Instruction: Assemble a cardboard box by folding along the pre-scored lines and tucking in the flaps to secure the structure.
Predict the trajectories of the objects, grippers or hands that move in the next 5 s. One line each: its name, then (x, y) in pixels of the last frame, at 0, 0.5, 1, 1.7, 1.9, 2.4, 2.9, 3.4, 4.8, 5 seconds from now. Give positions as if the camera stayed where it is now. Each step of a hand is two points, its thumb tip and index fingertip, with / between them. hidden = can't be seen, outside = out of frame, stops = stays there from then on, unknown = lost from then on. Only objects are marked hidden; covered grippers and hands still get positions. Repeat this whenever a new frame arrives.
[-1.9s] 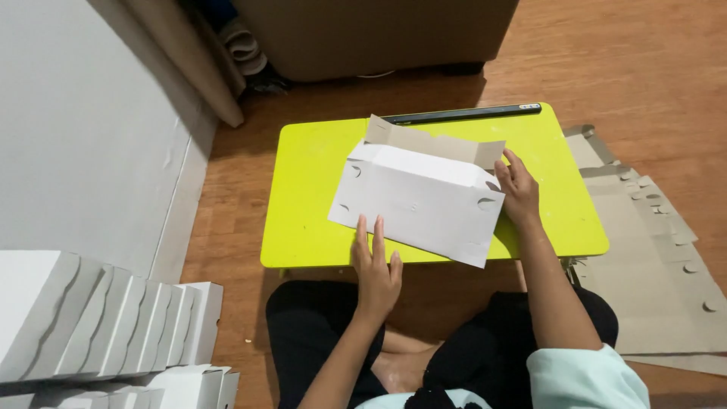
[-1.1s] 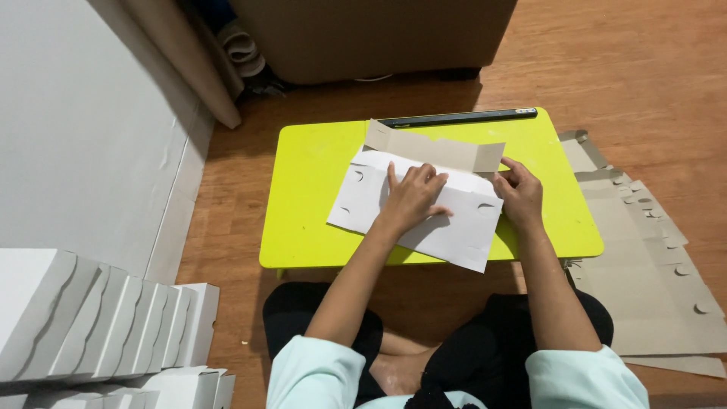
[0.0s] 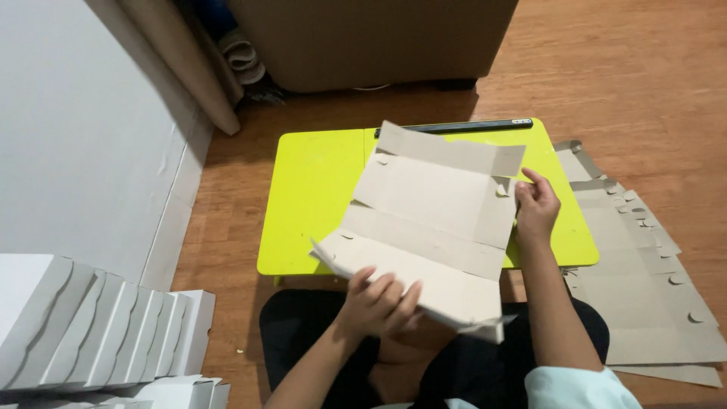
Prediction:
white and beige cardboard box blank: (427, 232) (411, 208) (403, 211) (393, 211) (394, 210) (394, 208) (392, 207) (391, 208) (395, 200) (395, 201)
left hand: (420, 318)/(420, 285) (305, 247)/(306, 232) (448, 231)/(451, 197) (469, 240)/(463, 207) (472, 250)/(463, 208) (476, 250)/(462, 200) (470, 251)/(471, 227) (458, 176)/(457, 172) (467, 166)/(470, 147) (464, 169)/(467, 144)
right hand: (521, 185)/(522, 173) (514, 229)/(552, 201) (519, 267)/(544, 245) (503, 186)/(492, 171) (500, 215)/(511, 178) (500, 239)/(508, 183) (477, 248)/(474, 189) (462, 258)/(481, 199) (461, 240)/(456, 221) (466, 210)/(462, 198)

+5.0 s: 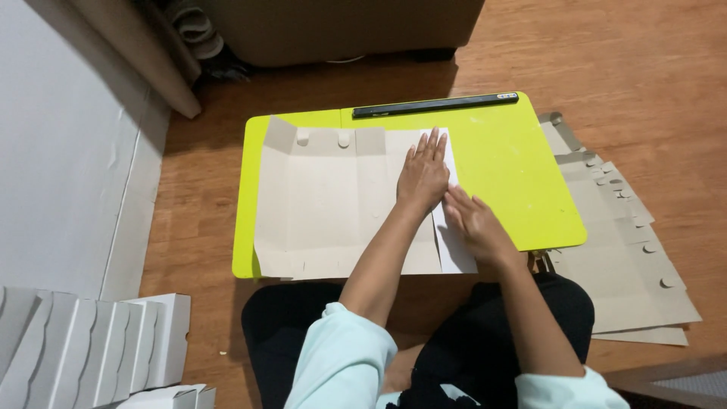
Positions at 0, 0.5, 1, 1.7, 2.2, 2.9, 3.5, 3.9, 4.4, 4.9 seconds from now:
left hand: (442, 165)/(444, 136) (445, 167)/(442, 143) (443, 165)/(446, 142) (342, 276)/(362, 235) (346, 271)/(361, 234) (347, 272)/(361, 233) (408, 265)/(408, 240) (414, 228)/(410, 227) (422, 226)/(425, 220) (405, 270)/(408, 230)
right hand: (446, 210)/(441, 195) (440, 166)/(438, 155) (458, 254)/(458, 230) (464, 257)/(439, 236) (407, 256)/(403, 222) (464, 234)/(459, 211) (452, 257)/(443, 238) (453, 226)/(452, 203) (431, 243)/(421, 221) (411, 264)/(419, 217)

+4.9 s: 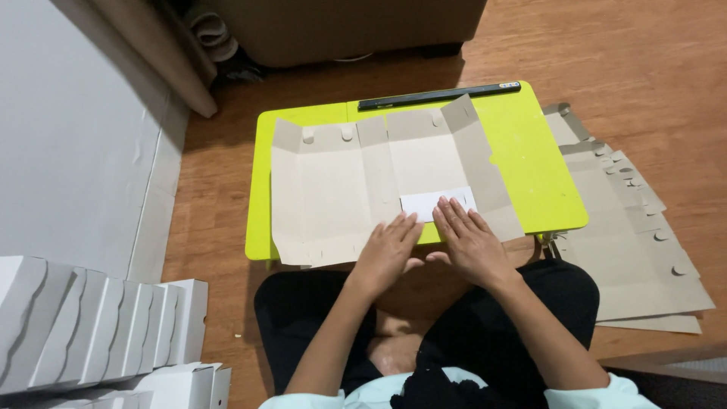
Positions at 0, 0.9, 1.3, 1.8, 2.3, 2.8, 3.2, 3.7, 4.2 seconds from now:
white and beige cardboard box blank: (382, 184) (384, 179) (385, 180) (383, 185) (385, 182) (384, 182) (387, 185) (407, 189) (408, 190)
left hand: (420, 264)/(422, 225) (405, 242)/(417, 226) (405, 245)/(416, 229) (410, 249)/(417, 226) (403, 224)/(413, 198) (401, 213)/(411, 190) (439, 253)/(433, 211) (464, 246)/(442, 195) (375, 312)/(386, 252)
right hand: (425, 260)/(434, 212) (475, 258)/(467, 216) (500, 214)/(491, 199) (485, 210)/(464, 200) (454, 249)/(457, 202) (451, 253)/(455, 203) (451, 259)/(451, 212) (453, 266)/(442, 224) (455, 263)/(444, 225)

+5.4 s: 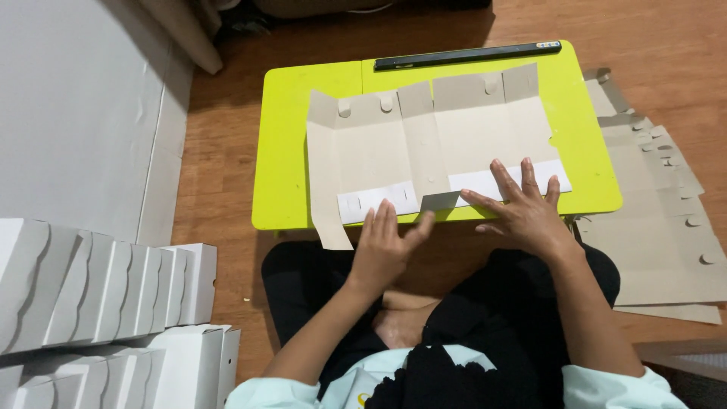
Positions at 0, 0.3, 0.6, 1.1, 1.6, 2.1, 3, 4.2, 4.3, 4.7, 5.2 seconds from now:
white and beige cardboard box blank: (427, 152) (426, 149) (429, 152) (429, 147) (422, 149) (421, 149) (419, 144) (425, 167) (422, 167) (417, 172) (409, 140)
left hand: (416, 233)/(428, 215) (423, 225)/(420, 202) (424, 225)/(419, 202) (379, 274)/(391, 253) (367, 243)/(357, 205) (374, 245)/(346, 195) (368, 246)/(351, 195) (449, 316)/(430, 259) (387, 279)/(372, 237) (325, 173)/(323, 159) (359, 106)/(344, 77)
right hand: (474, 231)/(462, 193) (480, 226)/(475, 180) (424, 236)/(422, 185) (408, 241)/(411, 189) (405, 246)/(406, 192) (396, 251)/(405, 196) (367, 255)/(389, 197) (466, 231)/(477, 192) (475, 221)/(479, 180) (475, 225)/(477, 188) (462, 183)/(464, 155)

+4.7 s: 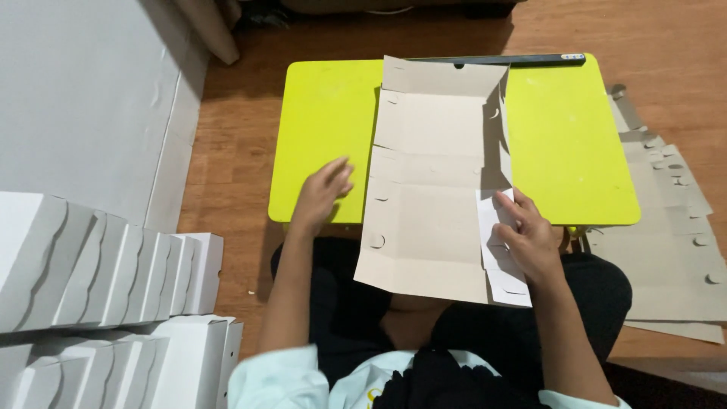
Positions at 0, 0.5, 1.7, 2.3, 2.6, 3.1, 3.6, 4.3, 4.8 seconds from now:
white and beige cardboard box blank: (438, 175) (432, 142) (432, 129) (437, 128) (443, 129) (444, 123) (446, 118) (442, 164) (448, 167)
left hand: (347, 170)/(344, 156) (384, 105)/(371, 75) (349, 121)/(329, 109) (440, 151)/(428, 125) (446, 149)/(429, 121) (445, 142)/(426, 116) (419, 167)/(414, 141) (385, 189)/(397, 193) (367, 99)/(363, 88)
right hand: (495, 231)/(499, 194) (483, 189)/(487, 160) (464, 149)/(471, 127) (462, 147)/(468, 127) (487, 136)/(487, 114) (410, 240)/(410, 208) (407, 242)/(412, 209) (398, 189)/(403, 165) (398, 193)/(405, 166)

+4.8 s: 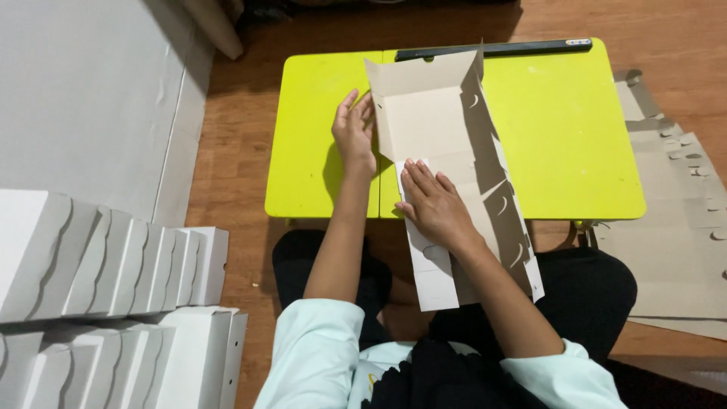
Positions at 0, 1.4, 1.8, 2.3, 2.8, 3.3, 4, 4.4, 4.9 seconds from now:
white and beige cardboard box blank: (448, 175) (459, 185) (455, 193) (450, 194) (444, 194) (444, 194) (445, 196) (443, 203) (442, 202)
left hand: (361, 104)/(358, 92) (430, 120)/(418, 91) (431, 121)/(420, 95) (430, 118)/(420, 94) (416, 118)/(412, 99) (403, 116)/(399, 102) (401, 117)/(402, 111) (397, 112)/(405, 108) (393, 113)/(395, 104)
right hand: (394, 202)/(402, 173) (543, 74)/(550, 50) (453, 107)/(464, 88) (455, 105)/(466, 87) (456, 107)/(460, 92) (457, 109)/(456, 99) (468, 105)/(467, 98) (480, 104)/(479, 92) (488, 102)/(491, 79)

